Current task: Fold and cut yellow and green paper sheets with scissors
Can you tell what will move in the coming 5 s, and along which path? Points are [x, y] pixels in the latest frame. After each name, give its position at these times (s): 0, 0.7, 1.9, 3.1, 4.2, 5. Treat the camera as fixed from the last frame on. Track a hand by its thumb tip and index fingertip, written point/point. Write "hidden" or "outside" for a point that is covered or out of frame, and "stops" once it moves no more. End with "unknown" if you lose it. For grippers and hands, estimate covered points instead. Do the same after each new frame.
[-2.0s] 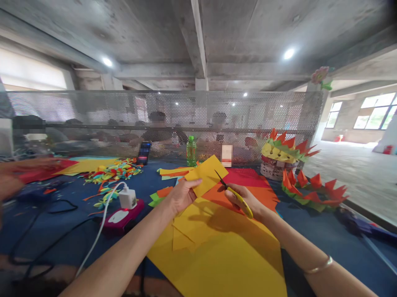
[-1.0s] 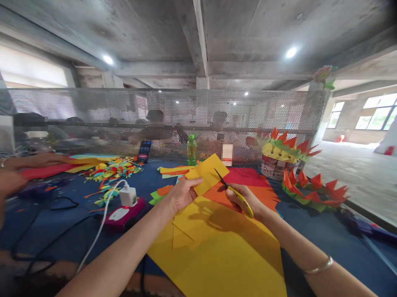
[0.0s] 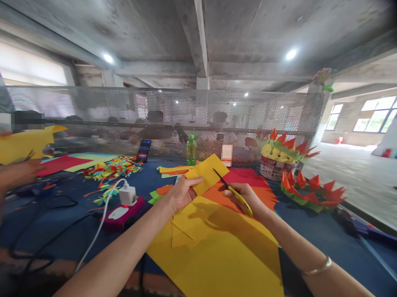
small trimmed yellow paper square: [207, 174] [208, 174] [209, 180] [210, 183] [210, 183] [211, 187]
left hand: [204, 179]/[209, 173] [204, 180]/[208, 173] [209, 183]/[214, 178] [211, 186]/[216, 180] [212, 186]/[216, 180] [214, 190]/[218, 184]
right hand: [222, 190]/[223, 196] [224, 190]/[227, 199] [223, 189]/[227, 198] [222, 190]/[230, 199] [221, 192]/[229, 198] [224, 189]/[233, 200]

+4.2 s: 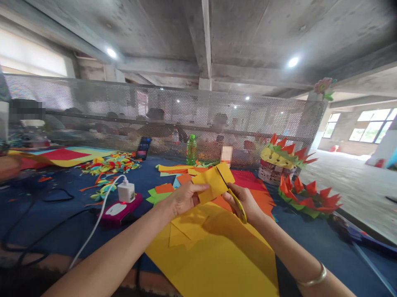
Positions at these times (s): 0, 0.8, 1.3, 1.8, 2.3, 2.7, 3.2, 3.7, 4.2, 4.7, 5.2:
yellow-handled scissors: [232, 195] [235, 196] [238, 193] [247, 199] hidden hidden hidden [271, 199] stops
small trimmed yellow paper square: [210, 184] [211, 187] [210, 186] [209, 188] [222, 181] [227, 175] [232, 173] [229, 174] [228, 176] stops
thin yellow paper strip: [227, 172] [229, 176] [224, 188] [219, 202] [213, 216] [221, 209] [195, 166] [203, 170] hidden hidden hidden
small orange paper piece: [184, 179] [184, 179] [184, 179] [184, 179] [184, 179] [184, 179] [184, 179] [184, 179] [191, 183] [189, 183] [176, 187]
left hand: [211, 187]/[215, 180] [213, 191]/[218, 185] [212, 189]/[215, 186] [211, 191]/[212, 188] [221, 204]/[217, 200] [214, 209]/[211, 209] [191, 166]/[186, 165] unknown
right hand: [220, 193]/[228, 199] [224, 190]/[232, 202] [227, 183]/[232, 196] [242, 189]/[244, 194] [228, 187]/[232, 194] [234, 181]/[234, 188] [237, 179]/[237, 186] [235, 180]/[235, 187] [234, 182]/[234, 189] stops

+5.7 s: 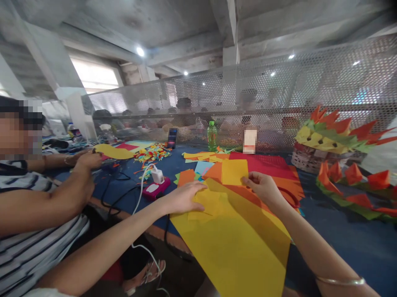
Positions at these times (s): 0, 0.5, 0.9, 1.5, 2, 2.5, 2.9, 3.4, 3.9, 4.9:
small trimmed yellow paper square: [234, 172] [231, 177] [229, 176] [238, 171] [232, 183] [230, 180] [230, 182] [232, 183] [230, 181] [238, 177]
bunch of yellow paper squares: [208, 202] [209, 200] [209, 187] [222, 170] [228, 183] [228, 181] [227, 182] [229, 183] [228, 182] [236, 178]
left hand: [203, 209]/[207, 189] [205, 215]/[209, 196] [209, 193]/[211, 188] [224, 167]/[227, 165] [232, 192]/[231, 181] [232, 188]/[230, 178] [230, 186]/[229, 180] [234, 192]/[232, 183] [231, 185]/[231, 180] [214, 195]/[215, 184]
right hand: [242, 179]/[246, 185] [238, 183]/[241, 188] [237, 180]/[241, 187] [240, 177]/[241, 173] [234, 190]/[236, 180] [238, 185]/[232, 163] [239, 183]/[243, 161] [231, 188]/[244, 165] [235, 188]/[235, 183] [244, 183]/[246, 174]

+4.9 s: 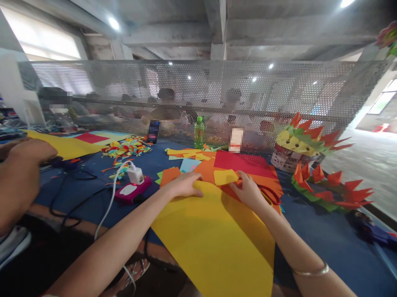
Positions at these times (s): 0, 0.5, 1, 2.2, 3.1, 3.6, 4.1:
large yellow paper sheet: [216, 231] [224, 222] [236, 220] [220, 159] [226, 170] [271, 152] [250, 158]
left hand: [202, 196]/[203, 184] [208, 175]/[206, 173] [206, 199]/[205, 194] [197, 164]/[198, 156] [201, 168]/[202, 163] [215, 191]/[222, 182] [215, 190]/[218, 189]
right hand: [232, 183]/[234, 173] [233, 188]/[232, 190] [247, 187]/[241, 189] [257, 190]/[259, 186] [285, 165]/[270, 170] [290, 177]/[295, 173] [282, 179]/[283, 173]

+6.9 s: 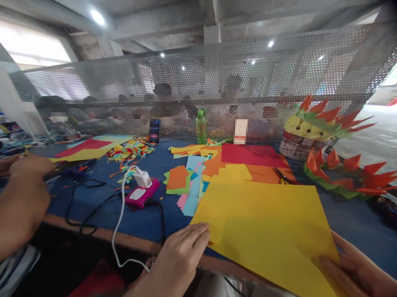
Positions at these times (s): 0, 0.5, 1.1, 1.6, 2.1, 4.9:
large yellow paper sheet: [264, 227] [264, 226] [267, 226] [263, 229] [258, 224] [271, 232]
yellow paper template square: [211, 221] [215, 196] [218, 203] [211, 230] [255, 251] [213, 234]
left hand: [194, 240]/[212, 233] [207, 205]/[219, 203] [204, 215]/[220, 211] [190, 256]/[214, 242] [246, 280]/[259, 264] [195, 268]/[218, 242]

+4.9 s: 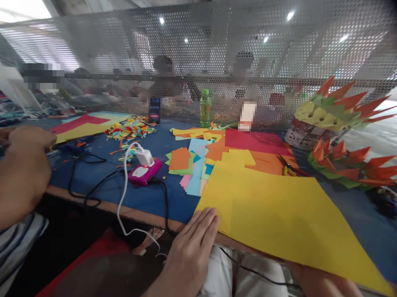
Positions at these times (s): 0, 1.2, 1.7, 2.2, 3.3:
large yellow paper sheet: [273, 213] [263, 200] [257, 197] [249, 194] [261, 211]
yellow paper template square: [216, 212] [215, 206] [210, 204] [220, 206] [231, 216]
left hand: [198, 239]/[220, 219] [220, 233]/[224, 219] [213, 234]/[222, 220] [198, 215]/[202, 194] [248, 229]/[243, 209]

